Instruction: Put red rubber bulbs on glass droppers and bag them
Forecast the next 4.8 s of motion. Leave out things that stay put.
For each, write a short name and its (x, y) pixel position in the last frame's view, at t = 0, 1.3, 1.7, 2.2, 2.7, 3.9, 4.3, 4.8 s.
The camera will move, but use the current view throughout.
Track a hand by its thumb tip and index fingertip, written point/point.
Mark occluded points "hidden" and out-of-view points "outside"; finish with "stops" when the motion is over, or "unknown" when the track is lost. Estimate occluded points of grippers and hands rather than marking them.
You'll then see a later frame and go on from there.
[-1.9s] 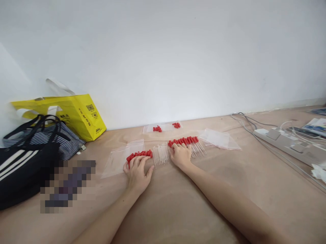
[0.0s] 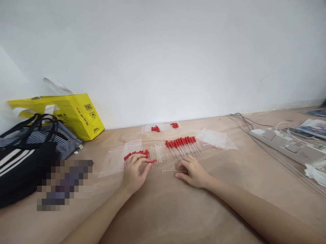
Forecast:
red rubber bulb: (152, 162) (161, 171) (161, 173) (163, 178) (158, 174) (170, 145) hidden hidden
glass dropper tube: (172, 171) (170, 171) (169, 173) (169, 177) (167, 174) (175, 153) hidden hidden
left hand: (148, 162)/(148, 163) (160, 173)/(165, 169) (161, 173)/(163, 175) (163, 177)/(167, 179) (162, 174)/(164, 173) (140, 161)/(139, 157) (143, 157)/(141, 157) (148, 156)/(144, 157)
right hand: (177, 175)/(180, 172) (177, 171)/(172, 171) (176, 176)/(170, 174) (178, 176)/(172, 177) (171, 175)/(167, 175) (177, 148)/(177, 150) (169, 153)/(171, 155) (167, 154)/(170, 155)

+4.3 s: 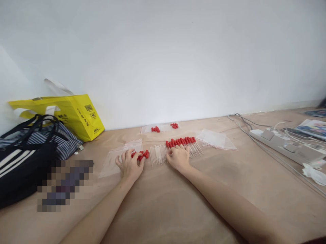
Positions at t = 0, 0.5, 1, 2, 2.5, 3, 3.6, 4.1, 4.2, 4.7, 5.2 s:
red rubber bulb: hidden (144, 158) (154, 167) (161, 169) (162, 170) (163, 175) (162, 176) (159, 176) (160, 178) (159, 167) (173, 144)
glass dropper tube: hidden hidden (171, 161) (175, 168) (170, 170) (170, 175) (170, 176) (169, 175) (169, 177) (171, 168) (178, 151)
left hand: (143, 157)/(142, 157) (148, 156)/(145, 158) (150, 168)/(150, 168) (161, 170)/(163, 170) (163, 170)/(166, 170) (165, 175)/(167, 178) (166, 176)/(167, 177) (162, 176)/(163, 180) (162, 177)/(163, 181) (155, 169)/(156, 162) (140, 159)/(139, 156)
right hand: (169, 153)/(171, 155) (167, 154)/(170, 155) (174, 162)/(175, 164) (178, 168)/(179, 170) (174, 171)/(172, 172) (177, 174)/(174, 176) (173, 176)/(171, 176) (176, 176)/(174, 178) (176, 176)/(174, 178) (177, 168)/(175, 170) (180, 149)/(180, 150)

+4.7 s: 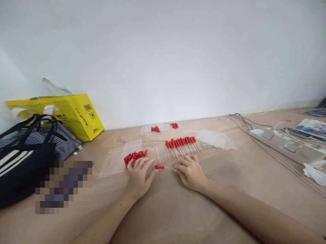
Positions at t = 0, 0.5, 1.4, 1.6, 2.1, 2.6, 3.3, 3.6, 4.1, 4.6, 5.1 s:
red rubber bulb: (159, 167) (173, 144) hidden hidden hidden hidden hidden hidden hidden hidden hidden
glass dropper tube: (171, 168) (178, 151) hidden hidden hidden hidden hidden hidden hidden hidden hidden
red rubber bulb: hidden hidden (143, 154) (143, 156) (160, 180) (163, 173) (162, 175) (161, 177) (161, 178) (158, 179) (161, 145)
glass dropper tube: hidden hidden hidden (168, 155) (180, 170) (176, 170) (171, 175) (170, 176) (170, 177) (169, 178) (167, 153)
left hand: (155, 169)/(156, 162) (140, 159)/(139, 156) (144, 152)/(144, 153) (146, 156)/(146, 155) (159, 182)/(161, 177) (163, 173)/(165, 173) (163, 175)/(165, 178) (165, 177)/(166, 180) (165, 177)/(165, 179) (163, 177)/(163, 180) (138, 160)/(134, 155)
right hand: (177, 169)/(176, 170) (180, 149)/(180, 150) (168, 154)/(171, 155) (172, 158)/(174, 158) (185, 172)/(186, 168) (180, 168)/(181, 170) (175, 176)/(171, 177) (174, 176)/(171, 178) (172, 176)/(171, 177) (175, 176)/(174, 178) (170, 155)/(170, 158)

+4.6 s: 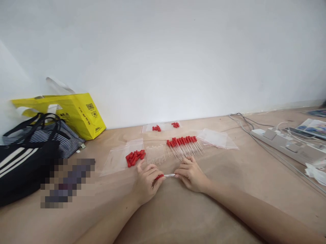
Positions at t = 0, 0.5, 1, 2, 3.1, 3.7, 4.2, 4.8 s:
red rubber bulb: (159, 176) (162, 144) (166, 143) stops
glass dropper tube: (171, 176) (168, 152) (169, 151) stops
red rubber bulb: hidden hidden hidden (162, 170) (163, 168) (162, 173) (166, 180) (166, 171)
glass dropper tube: hidden hidden hidden (177, 159) (175, 165) (171, 172) (173, 179) (174, 171)
left hand: (164, 175)/(164, 178) (139, 158)/(136, 153) (140, 158)/(139, 156) (157, 170)/(158, 170) (163, 170)/(166, 168) (164, 172)/(167, 174) (168, 178)/(170, 181) (167, 171)/(169, 168)
right hand: (176, 174)/(175, 176) (171, 154)/(171, 157) (169, 151)/(170, 153) (182, 159)/(183, 161) (180, 166)/(177, 165) (179, 174)/(173, 172) (181, 180)/(174, 177) (179, 170)/(178, 170)

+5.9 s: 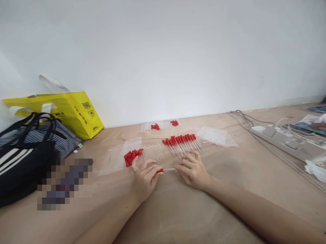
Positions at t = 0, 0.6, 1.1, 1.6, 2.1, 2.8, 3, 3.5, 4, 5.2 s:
red rubber bulb: (159, 171) (164, 144) (163, 143) hidden hidden hidden hidden hidden hidden hidden
glass dropper tube: (170, 169) (169, 153) hidden hidden hidden hidden hidden hidden hidden hidden
red rubber bulb: hidden hidden hidden (133, 157) (161, 173) (165, 173) (164, 170) (163, 170) (165, 175) (162, 176)
glass dropper tube: hidden hidden hidden hidden (173, 161) (175, 172) (176, 166) (171, 170) (172, 175) (171, 174)
left hand: (162, 170)/(163, 172) (144, 160)/(141, 152) (137, 153)/(134, 152) (138, 152)/(138, 151) (158, 175)/(162, 172) (163, 171)/(166, 172) (163, 170)/(166, 171) (163, 170)/(166, 171) (166, 175)/(168, 178) (165, 175)/(165, 178)
right hand: (178, 170)/(175, 169) (173, 156)/(174, 160) (165, 150)/(168, 152) (161, 151)/(164, 152) (178, 162)/(180, 163) (179, 171)/(181, 171) (180, 167)/(181, 169) (176, 171)/(174, 173) (177, 173)/(175, 176) (177, 173)/(176, 177)

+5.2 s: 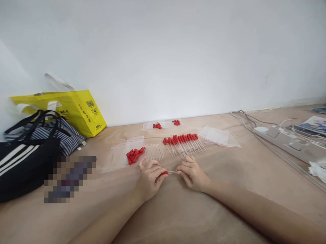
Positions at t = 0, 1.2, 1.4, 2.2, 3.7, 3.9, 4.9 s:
red rubber bulb: (164, 174) (165, 142) (165, 141) hidden hidden hidden hidden
red rubber bulb: hidden hidden hidden (129, 159) (167, 171) (166, 167) (165, 173)
glass dropper tube: hidden hidden hidden (158, 146) (177, 165) (175, 165) (173, 172)
left hand: (167, 173)/(167, 176) (136, 157)/(134, 153) (136, 155)/(133, 154) (137, 155)/(132, 157) (166, 170)/(169, 170) (164, 168)/(167, 169) (167, 172)/(169, 175)
right hand: (178, 171)/(178, 175) (170, 148)/(170, 147) (169, 147)/(169, 148) (163, 148)/(165, 151) (183, 165)/(181, 166) (181, 167)/(178, 168) (180, 171)/(176, 173)

